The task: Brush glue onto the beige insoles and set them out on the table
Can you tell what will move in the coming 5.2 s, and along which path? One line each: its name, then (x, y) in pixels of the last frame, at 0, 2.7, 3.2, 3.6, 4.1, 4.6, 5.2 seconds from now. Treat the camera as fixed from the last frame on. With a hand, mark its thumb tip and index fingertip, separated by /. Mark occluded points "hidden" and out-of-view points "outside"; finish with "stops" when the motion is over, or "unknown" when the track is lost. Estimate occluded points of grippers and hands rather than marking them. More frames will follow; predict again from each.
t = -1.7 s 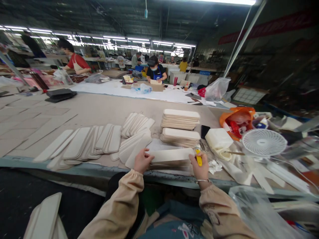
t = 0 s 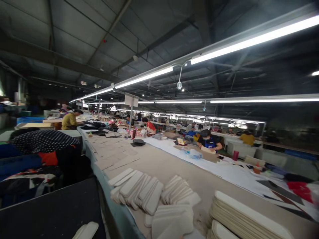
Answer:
yellow-handled glue brush: hidden (169, 229) outside outside outside outside outside
beige insole: hidden (149, 234) outside outside outside outside outside

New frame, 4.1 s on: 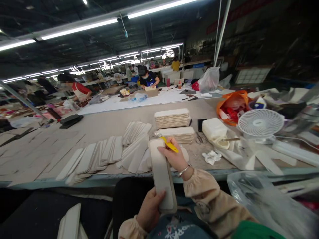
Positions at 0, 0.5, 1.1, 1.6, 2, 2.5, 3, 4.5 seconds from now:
yellow-handled glue brush: (169, 145) (167, 144) (165, 144) (167, 144) (174, 142) (176, 143) (177, 144) (190, 146)
beige insole: (162, 175) (161, 173) (159, 174) (160, 175) (165, 170) (166, 170) (166, 170) (163, 161)
left hand: (167, 190)/(169, 188) (165, 195)/(166, 189) (166, 205)/(168, 196) (165, 202)/(168, 194) (164, 197)/(169, 191) (170, 196)/(170, 193) (168, 196)/(169, 193) (145, 175)/(146, 173)
right hand: (160, 149)/(168, 144) (157, 148)/(166, 143) (154, 149)/(164, 144) (157, 147)/(166, 144) (164, 146)/(173, 142) (166, 144)/(175, 142) (166, 144)/(175, 142) (182, 148)/(190, 147)

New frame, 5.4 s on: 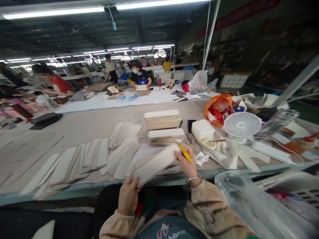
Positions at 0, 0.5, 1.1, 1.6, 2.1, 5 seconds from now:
yellow-handled glue brush: (185, 153) (187, 155) (186, 157) (188, 156) (162, 161) hidden
beige insole: (157, 165) (156, 166) (155, 167) (158, 160) (154, 157) hidden
left hand: (140, 176)/(140, 171) (140, 175)/(141, 171) (139, 173)/(138, 172) (142, 163)/(141, 167) (141, 160)/(140, 164) unknown
right hand: (176, 152)/(184, 152) (177, 153)/(186, 153) (178, 157)/(185, 156) (180, 154)/(186, 154) (159, 166)/(160, 165) unknown

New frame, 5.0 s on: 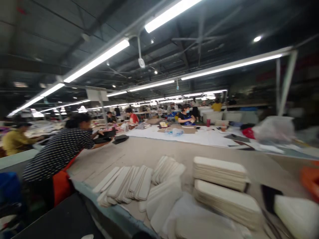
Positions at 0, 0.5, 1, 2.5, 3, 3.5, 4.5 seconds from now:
yellow-handled glue brush: hidden (272, 214) (265, 206) hidden outside outside outside
beige insole: hidden (220, 199) (220, 189) (223, 192) stops

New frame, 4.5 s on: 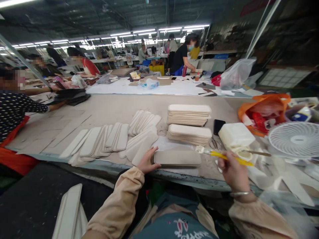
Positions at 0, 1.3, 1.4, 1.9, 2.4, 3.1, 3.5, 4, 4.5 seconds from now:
yellow-handled glue brush: (225, 157) (203, 158) (194, 156) (174, 155) (183, 154) (192, 156) (171, 157) (196, 158) (216, 157)
left hand: (159, 165)/(158, 148) (159, 164)/(158, 162) (159, 164)/(158, 158) (159, 165)/(155, 145) stops
right hand: (220, 152)/(216, 157) (205, 153)/(204, 158) (197, 152)/(195, 157) (171, 152)/(172, 157) (181, 150)/(182, 156) (190, 152)/(191, 157) (169, 153)/(170, 158) (193, 154)/(195, 160) (212, 153)/(212, 159)

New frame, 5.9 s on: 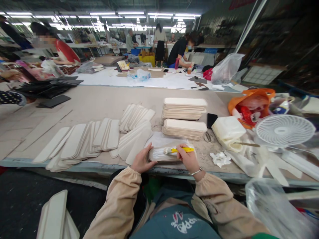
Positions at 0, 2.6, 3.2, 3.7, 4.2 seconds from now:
yellow-handled glue brush: (179, 150) (221, 165) (196, 144) (192, 149) (201, 152)
beige insole: (139, 145) (189, 178) (172, 152) (171, 152) (176, 152)
left hand: (155, 161)/(151, 143) (161, 177)/(167, 176) (152, 151)/(149, 147) (153, 150)/(150, 149) (155, 152)/(151, 149)
right hand: (177, 146)/(178, 152) (210, 165)/(218, 163) (190, 144)/(193, 143) (188, 151)/(188, 152) (195, 153)/(197, 152)

